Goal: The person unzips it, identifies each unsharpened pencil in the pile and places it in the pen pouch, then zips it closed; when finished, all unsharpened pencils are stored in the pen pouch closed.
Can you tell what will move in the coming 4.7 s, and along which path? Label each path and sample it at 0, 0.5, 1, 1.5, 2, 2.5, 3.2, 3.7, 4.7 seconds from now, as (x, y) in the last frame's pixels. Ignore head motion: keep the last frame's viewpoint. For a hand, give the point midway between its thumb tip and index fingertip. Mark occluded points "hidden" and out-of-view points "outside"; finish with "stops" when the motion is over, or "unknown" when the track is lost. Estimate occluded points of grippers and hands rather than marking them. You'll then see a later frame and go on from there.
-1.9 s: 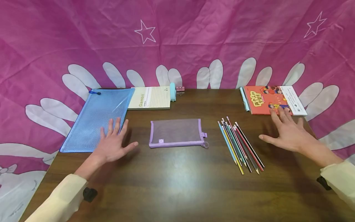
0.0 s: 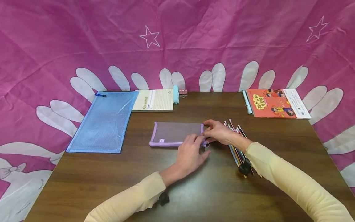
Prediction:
left hand: (206, 146) (203, 144) (200, 144) (193, 147) (172, 146) (160, 147) (165, 150) (169, 153) (166, 152)

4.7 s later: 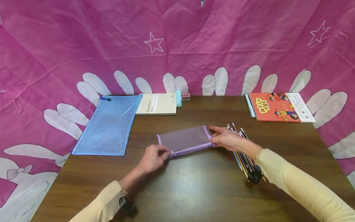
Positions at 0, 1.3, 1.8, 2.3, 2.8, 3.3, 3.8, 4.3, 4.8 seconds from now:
left hand: (169, 154) (164, 147) (181, 150) (181, 149) (181, 147) (179, 143) (180, 146) stops
right hand: (208, 135) (210, 134) (208, 134) (207, 133) (227, 136) (231, 142) (231, 145) (231, 144) (228, 143)

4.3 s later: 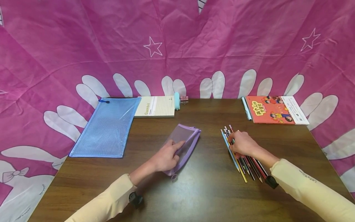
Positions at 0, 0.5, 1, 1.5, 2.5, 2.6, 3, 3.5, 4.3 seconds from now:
yellow pencil: (235, 155) (235, 157) (234, 158) (225, 147) (191, 139) (190, 139) (187, 141) (180, 139) hidden
left hand: (179, 148) (179, 149) (180, 148) (179, 145) (179, 142) (180, 142) (179, 141) (175, 137) (174, 136)
right hand: (228, 145) (225, 145) (224, 146) (220, 132) (193, 127) (191, 129) (188, 132) (194, 128) (229, 133)

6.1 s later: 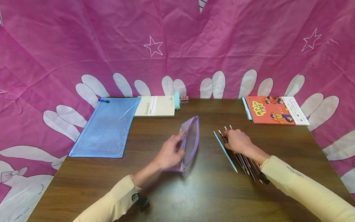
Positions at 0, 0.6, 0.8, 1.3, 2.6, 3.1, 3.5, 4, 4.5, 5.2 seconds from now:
black and white striped pencil: (232, 152) (224, 143) (217, 136) (201, 132) hidden hidden hidden hidden hidden hidden
right hand: (223, 139) (220, 130) (217, 125) (204, 121) (197, 128) (223, 131) (234, 142) (235, 145) (233, 144) (231, 143)

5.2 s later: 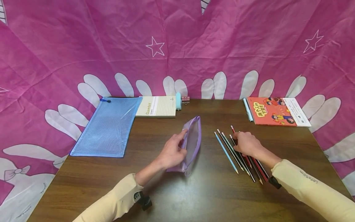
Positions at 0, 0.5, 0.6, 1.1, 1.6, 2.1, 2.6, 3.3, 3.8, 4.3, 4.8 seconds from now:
black and white striped pencil: (242, 157) (241, 153) (239, 150) (224, 138) (208, 132) (196, 136) (192, 140) (190, 141) (188, 144) hidden hidden
right hand: (232, 143) (232, 138) (232, 135) (226, 123) (213, 118) (200, 122) (195, 128) (203, 125) (216, 125) (236, 138) (244, 145)

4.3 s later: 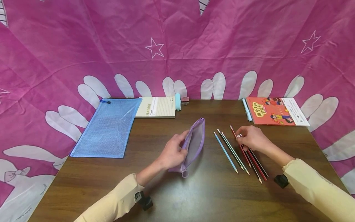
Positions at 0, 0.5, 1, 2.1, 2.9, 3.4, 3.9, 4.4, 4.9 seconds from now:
red striped pencil: (254, 157) (254, 157) (254, 157) (254, 156) (233, 142) (216, 134) (199, 136) (196, 140) (194, 140)
right hand: (235, 138) (243, 145) (243, 145) (242, 144) (233, 128) (220, 121) (204, 125) (199, 131) (199, 131)

